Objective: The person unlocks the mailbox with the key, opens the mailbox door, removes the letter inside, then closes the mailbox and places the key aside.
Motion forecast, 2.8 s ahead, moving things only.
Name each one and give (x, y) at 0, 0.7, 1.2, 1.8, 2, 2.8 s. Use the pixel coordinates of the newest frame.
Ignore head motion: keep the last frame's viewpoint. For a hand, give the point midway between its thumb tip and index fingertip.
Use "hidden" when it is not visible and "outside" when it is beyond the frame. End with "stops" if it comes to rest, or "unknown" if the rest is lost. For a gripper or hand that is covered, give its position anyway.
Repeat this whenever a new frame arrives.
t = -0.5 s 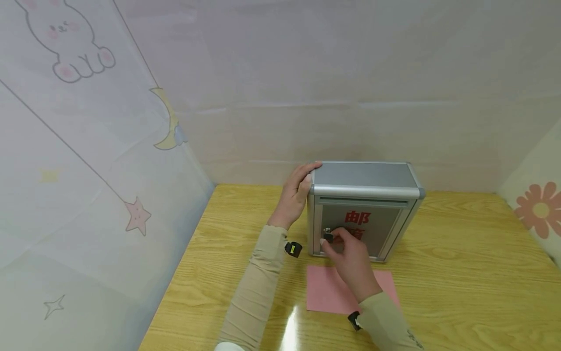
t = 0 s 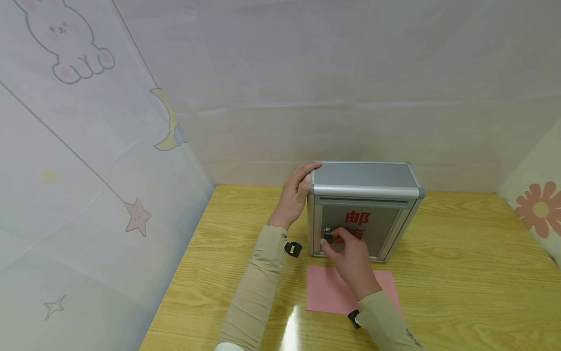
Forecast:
keys with black heads: (328, 236) (331, 244) (360, 257) (409, 273) (415, 273) (415, 275)
right hand: (330, 241) (332, 248) (364, 261) (414, 276) (422, 276) (426, 281)

